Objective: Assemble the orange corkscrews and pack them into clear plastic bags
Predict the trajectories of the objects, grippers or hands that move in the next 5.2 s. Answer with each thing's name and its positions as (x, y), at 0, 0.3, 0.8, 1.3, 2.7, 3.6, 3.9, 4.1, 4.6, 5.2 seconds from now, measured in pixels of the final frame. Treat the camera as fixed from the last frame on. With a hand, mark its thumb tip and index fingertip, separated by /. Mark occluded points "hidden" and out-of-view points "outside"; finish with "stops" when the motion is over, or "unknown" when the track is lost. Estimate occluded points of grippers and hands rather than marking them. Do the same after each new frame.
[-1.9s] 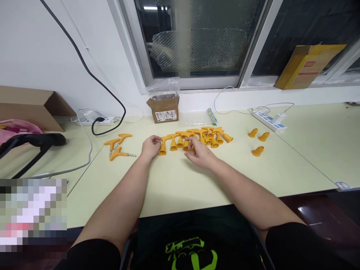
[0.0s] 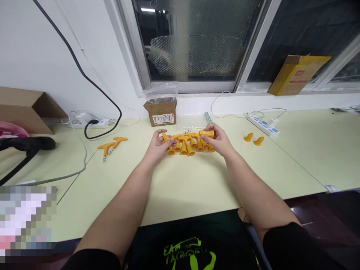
orange T-handle corkscrew: (168, 139) (171, 145) (172, 146) (175, 150) (175, 150) (174, 142) (150, 136) (145, 140) (151, 145) (156, 142)
orange corkscrew sleeve: (207, 133) (200, 142) (199, 144) (197, 150) (190, 151) (186, 154) hidden hidden hidden (151, 149)
left hand: (175, 139)/(166, 132) (176, 145)/(171, 137) (179, 147)/(175, 137) (184, 148)/(179, 146) (184, 153)/(174, 141) (182, 145)/(175, 140) (154, 140)/(151, 135) (149, 145)/(147, 139) (155, 146)/(155, 144) (159, 147)/(157, 140)
right hand: (202, 137)/(206, 132) (199, 146)/(200, 140) (198, 147)/(198, 142) (196, 152)/(193, 149) (191, 150)/(193, 149) (182, 163)/(182, 154) (197, 149)/(195, 144) (222, 134)/(221, 131) (251, 142)/(257, 136) (253, 142)/(257, 135)

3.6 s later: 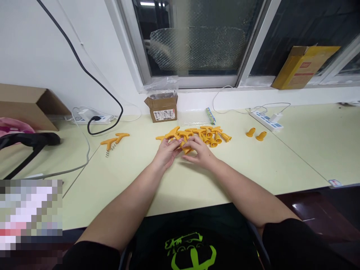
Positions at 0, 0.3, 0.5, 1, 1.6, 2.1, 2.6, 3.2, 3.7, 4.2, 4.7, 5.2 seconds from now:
orange T-handle corkscrew: (174, 133) (151, 129) (146, 134) (152, 139) (157, 137) stops
orange T-handle corkscrew: (120, 137) (120, 137) (120, 137) (120, 137) (120, 137) (126, 136) (132, 129) (168, 137) (168, 139) (176, 143) stops
orange corkscrew sleeve: (186, 146) hidden hidden hidden (152, 143) stops
orange corkscrew sleeve: (261, 136) (261, 136) (261, 136) (261, 136) (261, 134) (262, 134) (262, 130) (197, 139) (198, 141) (196, 144) stops
left hand: (182, 140)/(176, 135) (155, 135)/(152, 131) (150, 140)/(148, 135) (156, 142)/(157, 140) (160, 142)/(158, 136) (127, 143)/(126, 139) (133, 135)/(129, 129) (174, 138)/(164, 137) (178, 140)/(167, 136) (185, 144)/(177, 137) (190, 151)/(179, 141) (189, 151)/(178, 143)
right hand: (183, 157)/(183, 149) (197, 143)/(195, 139) (223, 129)/(222, 126) (253, 137)/(259, 131) (255, 137)/(259, 130) (255, 138)/(261, 133) (254, 131)/(263, 128) (195, 143)/(197, 136) (197, 144)/(199, 138) (194, 148)/(195, 143) (193, 149)/(196, 148) (194, 147)/(195, 145)

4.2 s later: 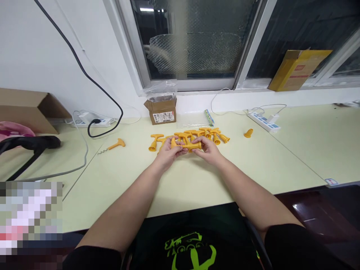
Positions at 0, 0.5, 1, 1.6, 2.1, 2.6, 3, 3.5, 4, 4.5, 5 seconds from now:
orange T-handle corkscrew: (175, 145) (175, 148) (176, 148) (178, 149) (177, 147) (175, 149) (180, 158) (179, 159) (179, 156) stops
orange T-handle corkscrew: (118, 144) (118, 144) (118, 144) (118, 144) (118, 144) (118, 144) (118, 144) (118, 144) (118, 144) (144, 144) (151, 139)
orange corkscrew sleeve: (194, 146) (195, 149) (195, 147) (196, 150) (195, 150) (191, 158) (190, 173) (182, 172) (179, 168) stops
orange corkscrew sleeve: (248, 133) (248, 133) (248, 133) (248, 133) (248, 133) (248, 133) (250, 131) (250, 132) (251, 132) (248, 131) (226, 129)
left hand: (183, 146)/(176, 138) (188, 153)/(178, 143) (188, 152)/(177, 144) (188, 153)/(178, 146) (187, 150)/(179, 142) (182, 153)/(177, 145) (187, 163)/(186, 152) (182, 162)/(187, 161) (138, 140)/(135, 135) (147, 146)/(145, 141) (150, 133)/(147, 135)
right hand: (192, 150)/(193, 144) (192, 151)/(195, 149) (193, 148)/(194, 146) (194, 143)/(194, 148) (193, 153)/(196, 149) (212, 134)/(214, 134) (246, 133)/(250, 128) (246, 134)/(250, 129) (248, 132)/(250, 128) (244, 132)/(249, 128) (223, 132)/(225, 127)

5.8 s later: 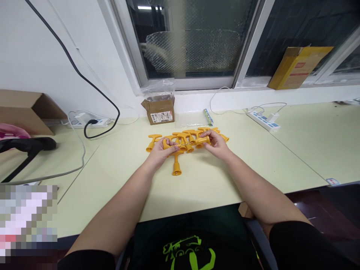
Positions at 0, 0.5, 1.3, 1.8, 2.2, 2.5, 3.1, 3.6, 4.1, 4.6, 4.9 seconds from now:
orange T-handle corkscrew: (167, 144) (168, 151) (168, 150) (175, 155) (170, 151) (175, 156) (171, 152) (173, 152) (169, 149) (170, 150) (172, 153)
orange corkscrew sleeve: (202, 140) (192, 150) (191, 149) (195, 155) (190, 151) (195, 157) (192, 155) (190, 153) stops
left hand: (178, 147)/(168, 145) (184, 151)/(174, 147) (186, 153)/(171, 147) (189, 160)/(175, 154) (186, 154)/(172, 148) (188, 162)/(176, 154) (186, 156)/(173, 149) (187, 154)/(175, 151) (183, 149)/(174, 150) (180, 144)/(174, 147) (180, 143)/(174, 147)
right hand: (202, 144)/(201, 139) (191, 154)/(191, 150) (189, 154)/(191, 147) (189, 149)/(192, 155) (189, 153)/(191, 152) (189, 153)/(190, 157) (189, 151)/(191, 153) (191, 151)/(195, 152) (189, 156)/(190, 153) (189, 150)/(190, 151) (191, 156)/(188, 149)

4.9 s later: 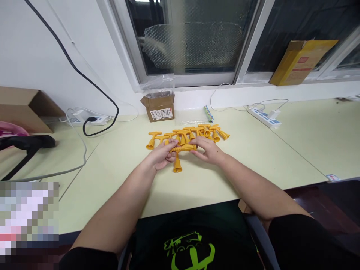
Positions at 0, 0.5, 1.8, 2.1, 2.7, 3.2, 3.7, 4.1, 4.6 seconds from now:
orange T-handle corkscrew: (173, 150) (171, 146) (179, 155) (189, 157) stops
orange corkscrew sleeve: (190, 148) (191, 147) (194, 163) (205, 159) (194, 170) stops
left hand: (181, 140)/(174, 144) (180, 140)/(177, 144) (187, 151)/(185, 150) (178, 144)/(172, 140) unknown
right hand: (191, 153)/(189, 146) (191, 149)/(190, 144) (195, 163)/(190, 156) (210, 164)/(210, 157) (200, 171)/(202, 167) (231, 173)/(230, 174) (233, 173)/(231, 175) (220, 145)/(218, 145) (200, 128)/(197, 125)

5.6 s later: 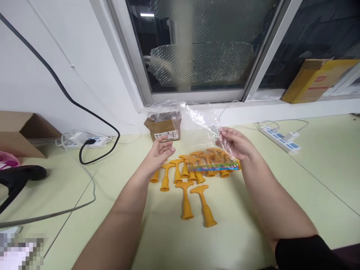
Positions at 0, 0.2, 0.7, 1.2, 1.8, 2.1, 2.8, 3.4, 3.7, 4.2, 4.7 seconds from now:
orange T-handle corkscrew: (184, 187) (184, 187) (184, 187) (184, 187) (184, 187) (184, 187) (184, 187) (184, 187) (184, 187) (206, 195) (211, 187)
orange T-handle corkscrew: (200, 191) (200, 191) (200, 191) (200, 191) (200, 191) (200, 191) (200, 191) (200, 191) (201, 186) (220, 184) (222, 180)
orange corkscrew sleeve: (187, 209) (187, 209) (187, 209) (187, 209) (187, 209) (187, 209) (187, 209) (187, 209) (190, 209) (227, 207) (228, 196)
clear plastic bag with colorful header: (208, 140) (204, 169) (202, 169) (183, 197) (179, 224) (178, 236) (171, 251) outside outside (152, 224) (169, 173)
left hand: (175, 150)/(169, 139) (183, 153)/(180, 149) (181, 174)/(178, 170) (172, 224)/(176, 226) (192, 264)/(197, 249) (212, 263)/(211, 243) (207, 253)/(207, 229) (184, 256)/(178, 265) (157, 248)/(161, 251) (171, 224)/(183, 215) (173, 181)/(185, 173)
right hand: (220, 133)/(220, 131) (216, 145)/(217, 145) (236, 167)/(235, 164) (229, 208)/(228, 192) (219, 241)/(215, 233) (216, 252)/(217, 243) (218, 255)/(213, 254) (205, 226)/(198, 208) (186, 220)/(186, 208) (230, 210)/(218, 207) (225, 199)/(224, 194)

